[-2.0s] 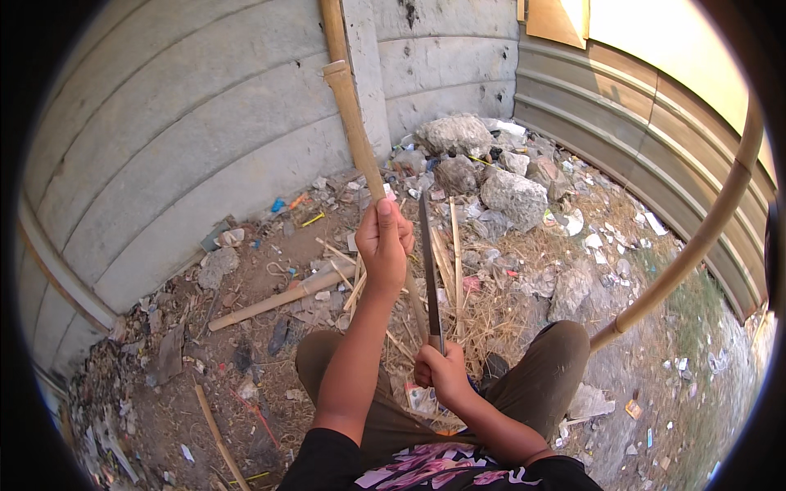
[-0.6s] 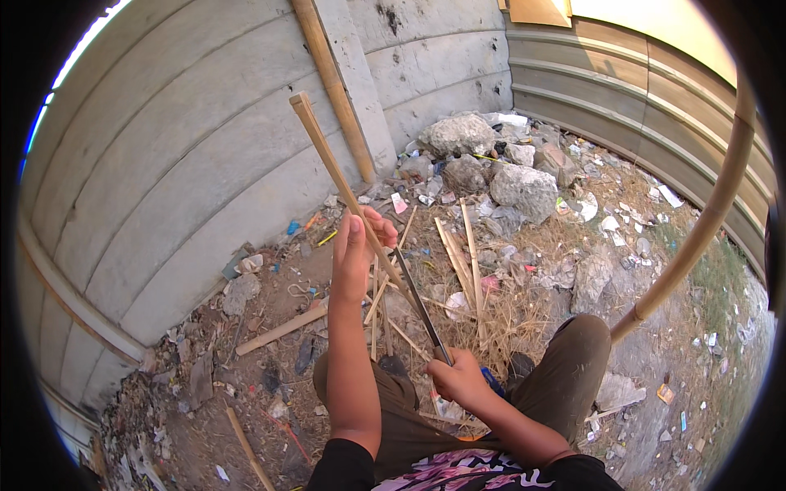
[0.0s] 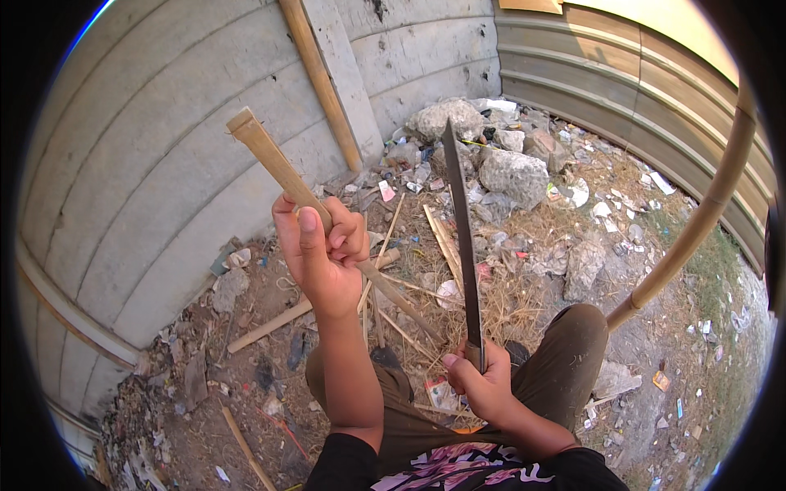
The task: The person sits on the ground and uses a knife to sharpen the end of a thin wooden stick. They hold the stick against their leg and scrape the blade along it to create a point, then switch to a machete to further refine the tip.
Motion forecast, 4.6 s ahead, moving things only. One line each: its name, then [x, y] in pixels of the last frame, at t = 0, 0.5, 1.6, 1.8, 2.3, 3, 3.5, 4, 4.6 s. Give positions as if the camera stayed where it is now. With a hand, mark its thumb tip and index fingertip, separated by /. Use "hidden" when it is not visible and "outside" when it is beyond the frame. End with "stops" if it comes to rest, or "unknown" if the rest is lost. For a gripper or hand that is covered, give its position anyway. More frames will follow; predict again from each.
flat bamboo stick: [367, 268] [342, 274] [374, 295] [375, 297] [373, 294] [337, 287] [342, 289] [347, 294] [344, 288]
dark-bladed machete: [467, 245] [506, 227] [537, 217] [445, 331] [482, 265] [455, 251] [410, 312] [426, 329] [446, 355]
left hand: [296, 210]/[318, 208] [271, 213]/[301, 223] [309, 220]/[339, 229] [308, 219]/[339, 229] [309, 213]/[342, 227] [258, 217]/[291, 228] [266, 219]/[298, 229] stops
right hand: [448, 357]/[460, 371] [463, 351]/[474, 365] [474, 358]/[487, 377] [453, 382]/[473, 393] [456, 369]/[470, 387] [461, 342]/[471, 359] [437, 381]/[454, 393] [453, 386]/[466, 395] [467, 406]/[477, 413]

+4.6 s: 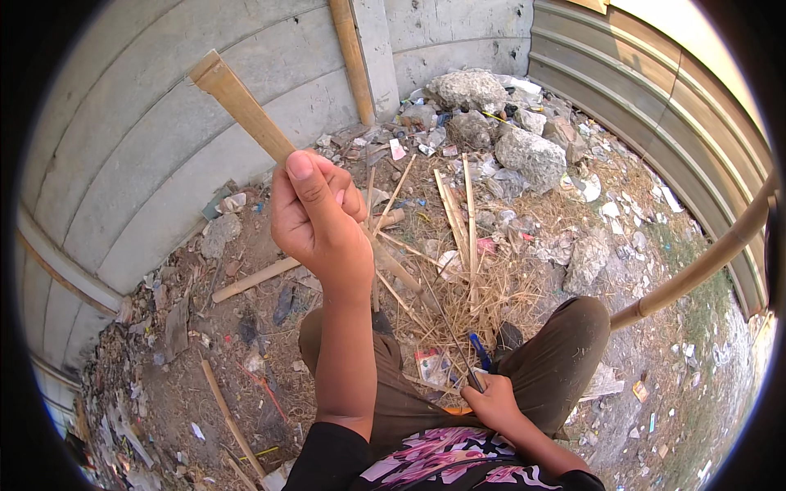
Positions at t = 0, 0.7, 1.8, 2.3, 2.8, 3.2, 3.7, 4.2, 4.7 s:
flat bamboo stick: [376, 250] [345, 244] [334, 243] [346, 236] [343, 241] stops
dark-bladed machete: [450, 331] [448, 301] [422, 275] [433, 289] [437, 303] [474, 264] [457, 269] [505, 264] [567, 293]
left hand: [294, 156]/[328, 174] [258, 158]/[288, 173] [239, 168]/[271, 180] [255, 153]/[286, 168] [240, 164]/[276, 178] [242, 160]/[276, 175] [239, 159]/[265, 177] [247, 157]/[274, 165] [240, 163]/[266, 172]
right hand: [465, 389]/[474, 397] [461, 368]/[471, 381] [431, 323]/[439, 332] [433, 339]/[437, 350] [432, 354]/[439, 364] [446, 333]/[448, 347] [443, 342]/[452, 356] [460, 337]/[467, 350] [466, 341]/[475, 359]

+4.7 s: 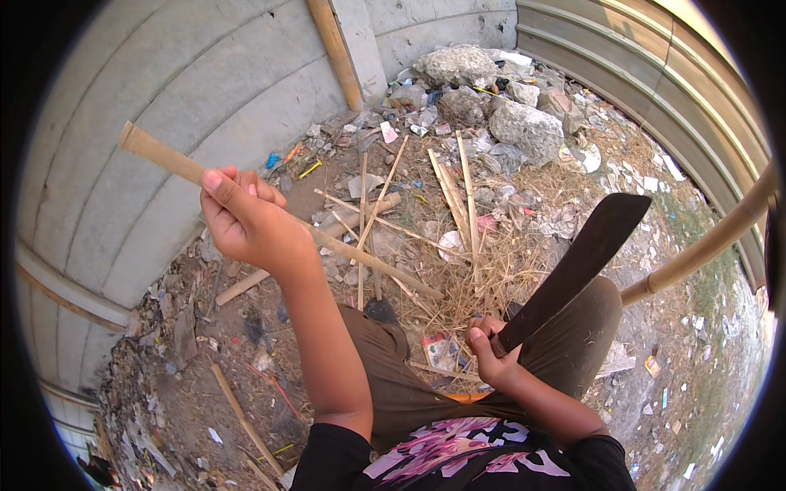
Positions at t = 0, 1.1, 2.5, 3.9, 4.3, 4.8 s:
flat bamboo stick: [321, 237] [312, 242] [302, 229] [308, 228] [324, 225] [322, 232]
dark-bladed machete: [572, 273] [493, 186] [485, 273] [424, 267] [471, 220] [437, 254]
right hand: [469, 329]/[479, 347] [437, 286]/[449, 303] [439, 300]/[447, 314] [431, 323]/[437, 336] [440, 298]/[445, 310] [433, 310]/[438, 320]

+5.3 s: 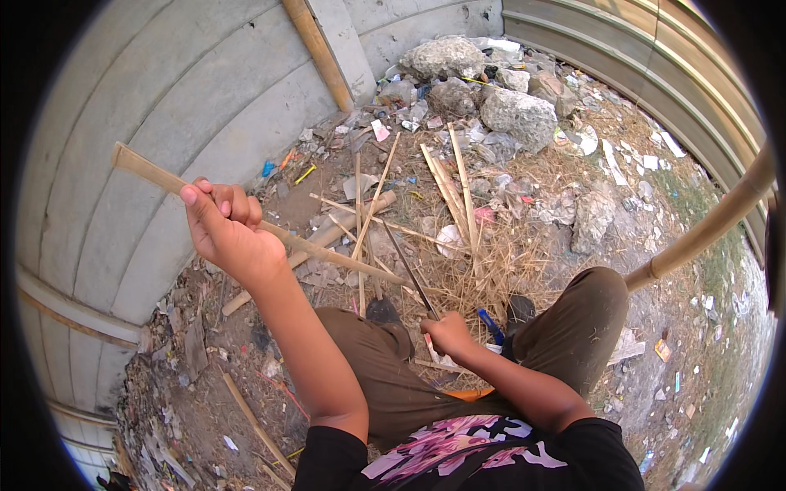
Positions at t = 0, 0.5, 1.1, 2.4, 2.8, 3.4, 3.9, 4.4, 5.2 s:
dark-bladed machete: [410, 273] [423, 273] [454, 278] [516, 276] [415, 268] [467, 273] [452, 279] [421, 263] [457, 305]
left hand: [183, 188]/[211, 186] [189, 183]/[224, 184] [191, 181]/[226, 183] [188, 188]/[220, 192] [182, 196]/[215, 202] [185, 190]/[217, 197] [180, 197]/[211, 204] [173, 202]/[206, 211] [172, 200]/[201, 209]
right hand: [425, 326]/[435, 335] [431, 323]/[439, 336] [445, 318]/[448, 327] [434, 313]/[445, 325] [427, 320]/[433, 323] [434, 321]/[443, 329] [434, 318]/[446, 325] [433, 321]/[443, 329] [455, 342]/[458, 349]

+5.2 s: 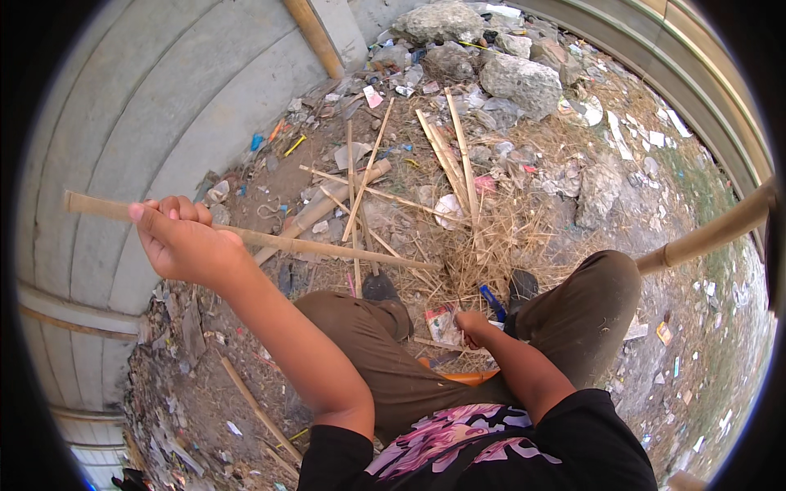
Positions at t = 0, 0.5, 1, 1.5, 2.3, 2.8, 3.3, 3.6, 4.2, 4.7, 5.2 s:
flat bamboo stick: [254, 238] [247, 216] [264, 318] [318, 391] [300, 403] [310, 408] [290, 378] [303, 404] [328, 406] [284, 357] [264, 333]
dark-bladed machete: [456, 280] [397, 232] [443, 161] [493, 192] [507, 235] [603, 265] [588, 237] [459, 237] [596, 172] [396, 161] [579, 163]
left hand: [131, 204]/[164, 207] [128, 187]/[180, 161] [68, 316]/[139, 270] [88, 388]/[185, 344] [98, 393]/[205, 334] [77, 339]/[220, 300] [77, 349]/[190, 308] [79, 375]/[194, 325] [82, 393]/[203, 341] [78, 331]/[181, 298] [76, 313]/[169, 288]
right hand: [454, 319]/[457, 326] [420, 288]/[433, 290] [496, 384]/[467, 371] [540, 350]/[506, 377] [506, 377]/[465, 388] [522, 398]/[469, 398] [486, 401]/[459, 402] [491, 355]/[473, 379] [557, 395]/[498, 401] [461, 399]/[458, 396] [504, 359]/[468, 378]

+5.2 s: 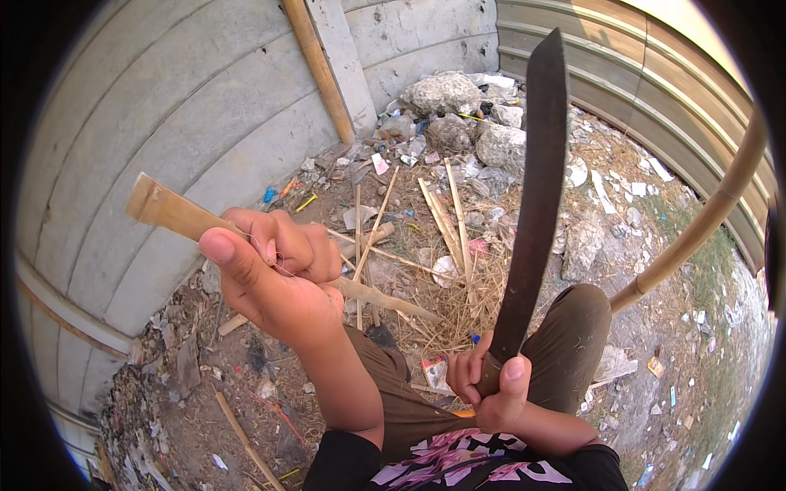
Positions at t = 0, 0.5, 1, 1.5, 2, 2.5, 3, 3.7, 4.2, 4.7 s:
flat bamboo stick: [344, 286] [310, 279] [299, 279] [288, 284] [279, 291] [285, 298] [300, 292] [291, 297] [281, 287] [308, 288]
dark-bladed machete: [539, 209] [599, 259] [430, 258] [390, 267] [375, 279] [379, 321] [421, 320] [410, 315] [442, 327] [332, 276]
left hand: [199, 244]/[269, 257] [166, 227]/[219, 243] [158, 231]/[205, 250] [148, 247]/[192, 256] [142, 262]/[183, 268] [142, 268]/[184, 282] [144, 262]/[189, 275] [137, 251]/[175, 266] [139, 246]/[178, 255] [154, 260]/[214, 263]
right hand: [493, 352]/[465, 379] [461, 340]/[466, 361] [426, 340]/[434, 356] [418, 349]/[427, 356] [416, 353]/[422, 360] [408, 367]/[417, 376] [418, 360]/[423, 371] [421, 361]/[426, 368] [433, 357]/[433, 362] [390, 353]/[397, 379]

